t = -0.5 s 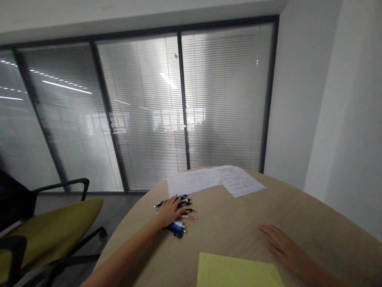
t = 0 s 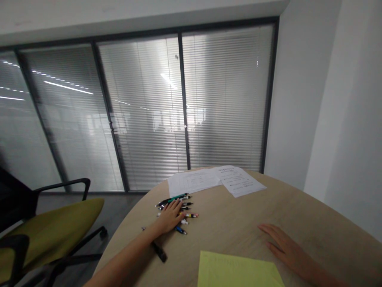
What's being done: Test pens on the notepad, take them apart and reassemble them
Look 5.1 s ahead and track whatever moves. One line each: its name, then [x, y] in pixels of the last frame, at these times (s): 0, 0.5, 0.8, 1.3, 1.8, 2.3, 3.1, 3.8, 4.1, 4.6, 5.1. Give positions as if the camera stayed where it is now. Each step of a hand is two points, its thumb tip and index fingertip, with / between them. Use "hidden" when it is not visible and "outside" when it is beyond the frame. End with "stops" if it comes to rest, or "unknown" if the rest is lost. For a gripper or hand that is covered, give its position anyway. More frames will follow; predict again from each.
bunch of assorted pens: [178, 213] [180, 210] [177, 212] [177, 212] [180, 209] [178, 209] [178, 210] [173, 207] [172, 206] [179, 209] [177, 210]
left hand: [184, 213]/[183, 202] [185, 210]/[185, 200] [159, 255]/[171, 218] [172, 240]/[174, 213] [182, 232]/[188, 208] [171, 231]/[173, 224] [169, 224]/[174, 222] [199, 221]/[203, 212] [197, 222]/[200, 212] [181, 221]/[180, 198] [184, 195]/[184, 191]

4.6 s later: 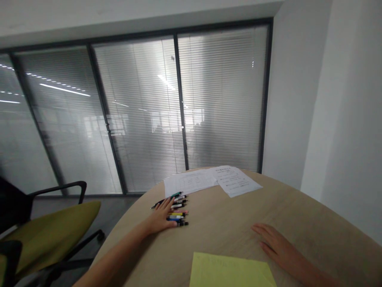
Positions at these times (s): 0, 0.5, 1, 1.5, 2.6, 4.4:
left hand: [177, 223]/[175, 200] [180, 197]/[180, 192] [180, 204]/[181, 196] [182, 205]/[181, 196] [184, 215]/[184, 204] unknown

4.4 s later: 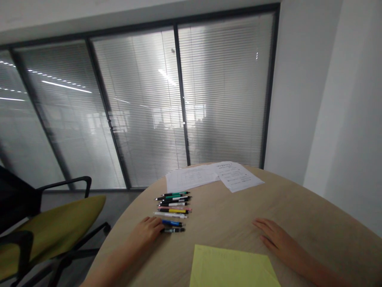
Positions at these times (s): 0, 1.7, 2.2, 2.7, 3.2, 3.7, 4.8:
right hand: [262, 237]/[252, 225] [262, 236]/[253, 225] [263, 237]/[254, 225] [262, 236]/[253, 225] [263, 236]/[253, 226] [262, 236]/[252, 224] [255, 216]/[251, 208]

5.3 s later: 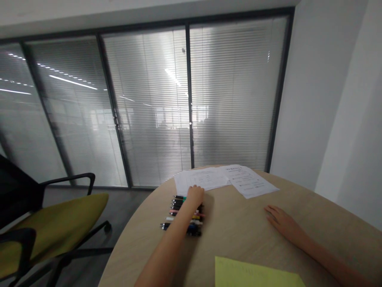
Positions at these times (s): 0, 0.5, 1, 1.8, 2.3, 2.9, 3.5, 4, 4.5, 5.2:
green and black pen: [181, 197] [192, 191] [204, 183] [223, 194] [220, 194] [221, 194] [221, 194] [223, 196] [234, 200] [286, 256]
right hand: [268, 216]/[264, 209] [268, 216]/[263, 210] [267, 215]/[262, 209] [267, 214]/[262, 208] [267, 214]/[262, 208] [268, 214]/[263, 208] [268, 215]/[263, 209] [268, 214]/[262, 209] [254, 215]/[250, 216] unknown

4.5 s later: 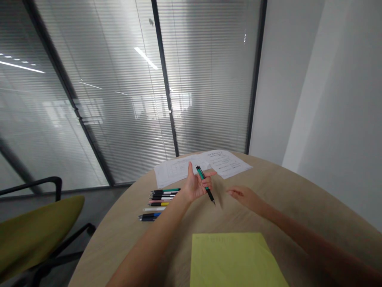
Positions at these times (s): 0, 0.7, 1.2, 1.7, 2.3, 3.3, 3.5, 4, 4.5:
green and black pen: [205, 184] [246, 224] [292, 268] [272, 215] [275, 211] [269, 216] stops
yellow notepad: [234, 261] [234, 261] [238, 256] [253, 250] [254, 256] [248, 264] stops
left hand: [191, 163]/[215, 171] [218, 170]/[224, 175] [231, 208]/[230, 193] [241, 227]/[235, 200] [245, 256]/[238, 215] outside/[258, 258] outside/[259, 258] outside/[258, 257] outside/[259, 257]

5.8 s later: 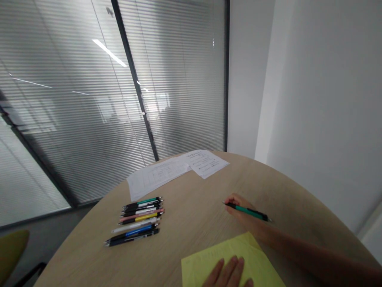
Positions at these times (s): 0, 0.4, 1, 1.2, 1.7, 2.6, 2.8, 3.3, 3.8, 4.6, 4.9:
green and black pen: hidden hidden [205, 180] [201, 191] [199, 195] [204, 186] [203, 186] [190, 198] [176, 204] [182, 201] [191, 201]

